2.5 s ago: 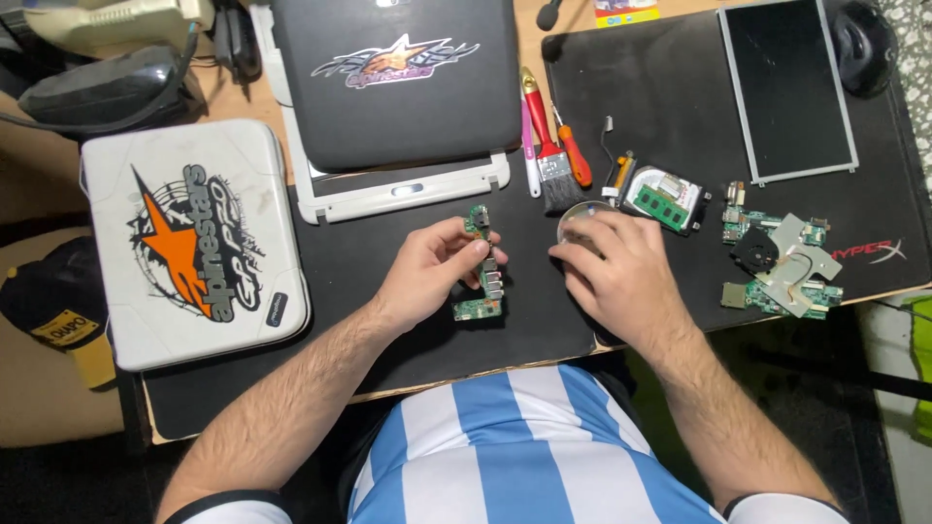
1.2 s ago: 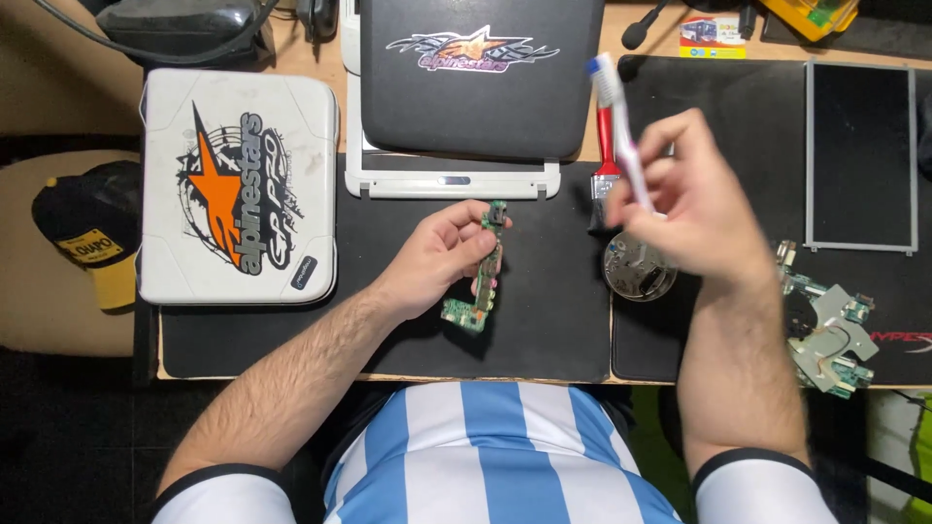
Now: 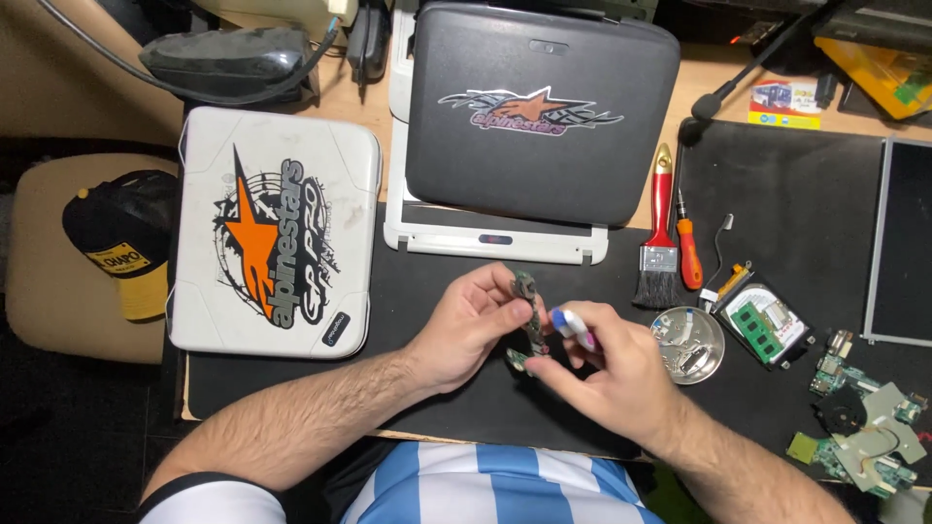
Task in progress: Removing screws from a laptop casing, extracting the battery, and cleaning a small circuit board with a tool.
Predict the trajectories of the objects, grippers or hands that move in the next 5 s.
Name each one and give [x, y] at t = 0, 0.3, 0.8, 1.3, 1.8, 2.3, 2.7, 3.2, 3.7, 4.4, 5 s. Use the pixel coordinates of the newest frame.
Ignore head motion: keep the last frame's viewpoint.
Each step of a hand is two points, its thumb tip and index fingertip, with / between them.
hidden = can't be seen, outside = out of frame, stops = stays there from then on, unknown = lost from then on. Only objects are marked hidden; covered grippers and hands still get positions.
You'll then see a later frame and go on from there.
narrow green circuit board with ports: [532, 320] [546, 320] [512, 296] [513, 318] [505, 317] [504, 324] [503, 333] [508, 335] stops
white and pink toothbrush: [577, 329] [601, 327] [566, 314] [549, 338] [534, 349] [538, 347] [539, 362] [543, 353] [534, 367] [535, 357] [540, 355]
left hand: [529, 309]/[521, 303] [548, 330]/[545, 328] [509, 285]/[526, 278] [509, 296]/[532, 301] [503, 292]/[518, 297] [500, 302]/[508, 308] [499, 308]/[505, 315] [501, 311]/[515, 319] [498, 306]/[506, 315] [498, 310]/[502, 323] [498, 312]/[502, 324]
right hand: [530, 365]/[560, 317] [548, 346]/[581, 315] [575, 314]/[565, 299] [558, 334]/[541, 321] [547, 343]/[524, 335] [550, 343]/[529, 330] [552, 349]/[535, 337] [553, 339]/[531, 333] [541, 353]/[519, 349] [550, 343]/[524, 338] [554, 345]/[533, 337]

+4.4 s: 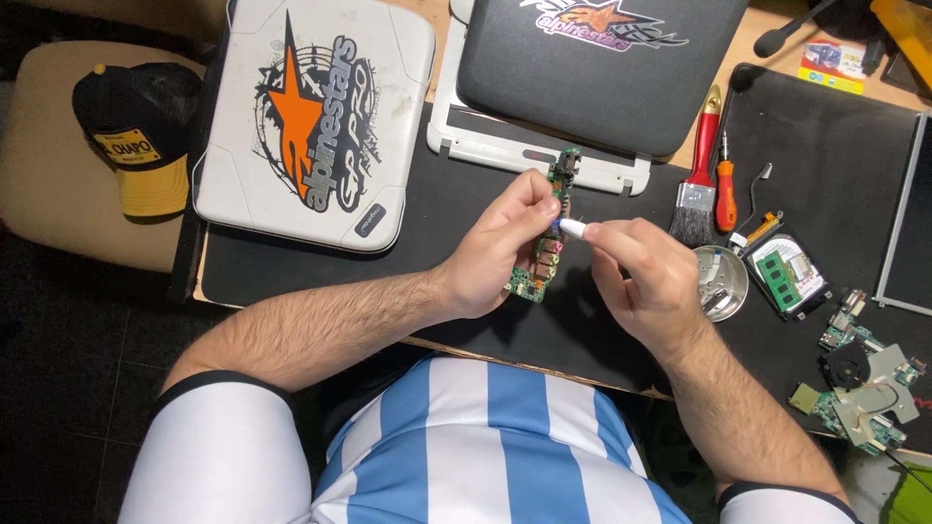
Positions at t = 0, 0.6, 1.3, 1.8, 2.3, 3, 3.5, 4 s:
narrow green circuit board with ports: [552, 230] [552, 233] [545, 228] [545, 229] [535, 214] [547, 223] stops
left hand: [550, 199]/[550, 216] [549, 201]/[549, 218] [543, 191]/[549, 211] [541, 193]/[544, 213] [530, 177]/[534, 198] [543, 193]/[549, 208] stops
right hand: [595, 240]/[577, 224] [597, 246]/[583, 228] [584, 249]/[567, 230] [583, 251]/[565, 230] [600, 260]/[586, 238] [587, 242]/[580, 221] [590, 239]/[575, 216] [594, 256]/[584, 232]

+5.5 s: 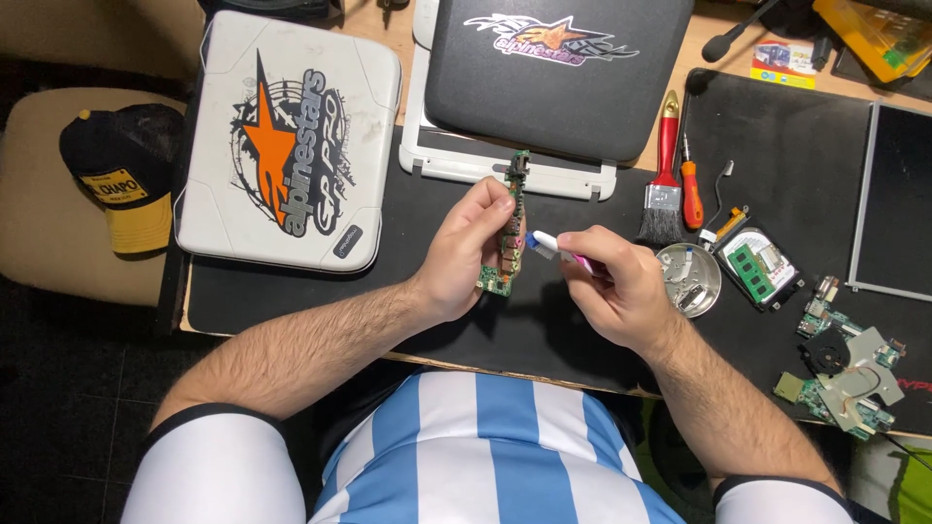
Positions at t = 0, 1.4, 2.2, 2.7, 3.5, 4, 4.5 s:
narrow green circuit board with ports: [511, 227] [526, 225] [527, 242] [520, 236] [536, 242] stops
left hand: [506, 195]/[510, 214] [518, 199]/[518, 210] [526, 213]/[531, 221] [519, 202]/[519, 213] [532, 211]/[539, 216] [532, 214]/[532, 224] [535, 215]/[536, 223]

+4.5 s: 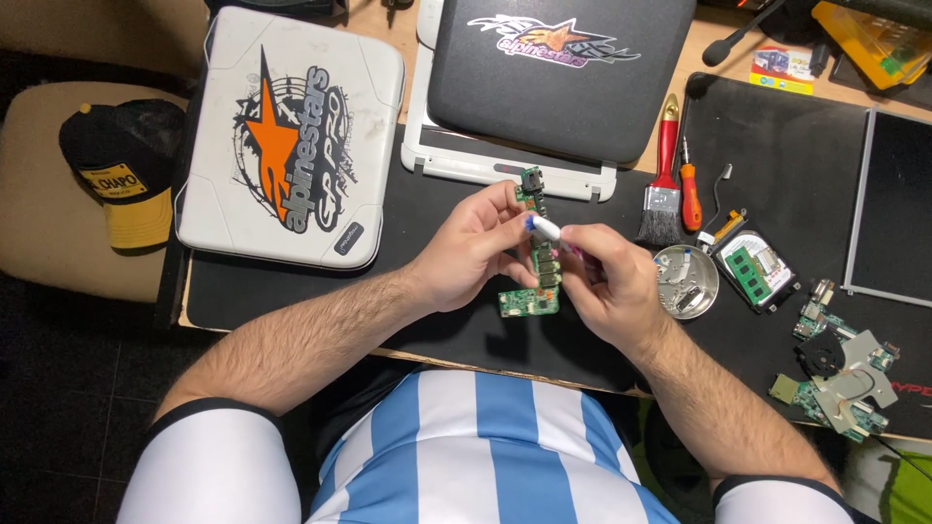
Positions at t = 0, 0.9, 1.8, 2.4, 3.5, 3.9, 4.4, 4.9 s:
narrow green circuit board with ports: [540, 245] [534, 229] [538, 240] [536, 238] [541, 242] [536, 234] [525, 216] [535, 234]
white and pink toothbrush: [565, 242] [577, 236] [561, 243] [562, 235] [567, 237] [562, 233] [577, 227] [563, 232]
left hand: [536, 214]/[536, 222] [525, 202]/[524, 204] [528, 210]/[530, 215] [525, 209]/[524, 212] [529, 215]/[533, 220] [523, 204]/[524, 210] [514, 187]/[515, 193] [525, 206]/[526, 208]
right hand: [565, 252]/[562, 233] [579, 242]/[578, 222] [564, 252]/[562, 228] [565, 245]/[559, 225] [565, 246]/[561, 225] [565, 242]/[558, 222] [579, 236]/[575, 215] [563, 244]/[559, 220]

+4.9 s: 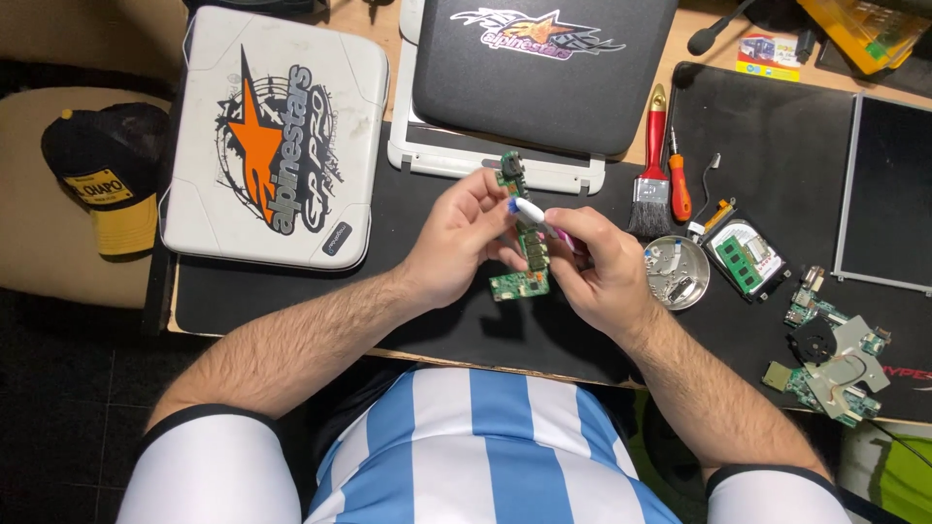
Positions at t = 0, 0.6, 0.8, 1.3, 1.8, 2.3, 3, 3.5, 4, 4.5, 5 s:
narrow green circuit board with ports: [526, 230] [523, 226] [523, 229] [527, 235] [501, 201] [512, 206] [514, 198] [519, 204] [505, 190] [512, 207] [510, 207]
white and pink toothbrush: [553, 227] [563, 230] [554, 232] [565, 229] [559, 239] [558, 221] [555, 218] [555, 222] [582, 216] [559, 217] [552, 220]
left hand: [515, 201]/[516, 204] [518, 197]/[522, 202] [514, 197]/[518, 203] [519, 205]/[526, 210] [489, 171]/[493, 176] [521, 204]/[515, 181] [516, 196]/[516, 183] [521, 202]/[517, 192] [503, 179]/[516, 165] [509, 184]/[534, 171] [511, 183]/[533, 171]
right hand: [554, 239]/[549, 215] [564, 238]/[561, 215] [553, 244]/[548, 224] [564, 235]/[560, 217] [558, 245]/[550, 228] [557, 229]/[558, 198] [561, 230]/[553, 202] [562, 232]/[554, 204] [585, 223]/[578, 202] [563, 224]/[545, 206] [559, 229]/[537, 211]

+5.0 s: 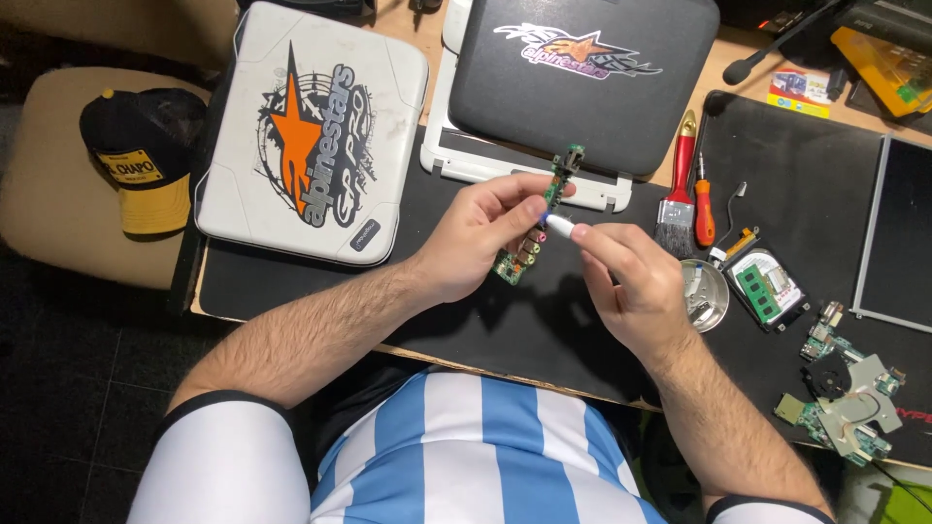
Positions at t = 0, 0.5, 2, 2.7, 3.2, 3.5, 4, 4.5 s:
narrow green circuit board with ports: [540, 220] [533, 209] [541, 221] [548, 228] [547, 230] [551, 238] [533, 215] [543, 204]
white and pink toothbrush: [581, 236] [588, 252] [587, 247] [584, 246] [586, 257] [576, 239] [587, 259] [596, 243]
left hand: [544, 197]/[565, 186] [534, 188]/[554, 177] [540, 205]/[562, 193] [543, 209]/[564, 197] [541, 212]/[562, 200] [547, 221]/[570, 208] [528, 198]/[549, 183] [546, 220]/[559, 194]
right hand: [586, 245]/[568, 225] [591, 255]/[579, 234] [592, 254]/[581, 229] [588, 256]/[577, 230] [592, 261]/[580, 235] [580, 248]/[565, 224] [591, 265]/[578, 239] [591, 250]/[594, 225]

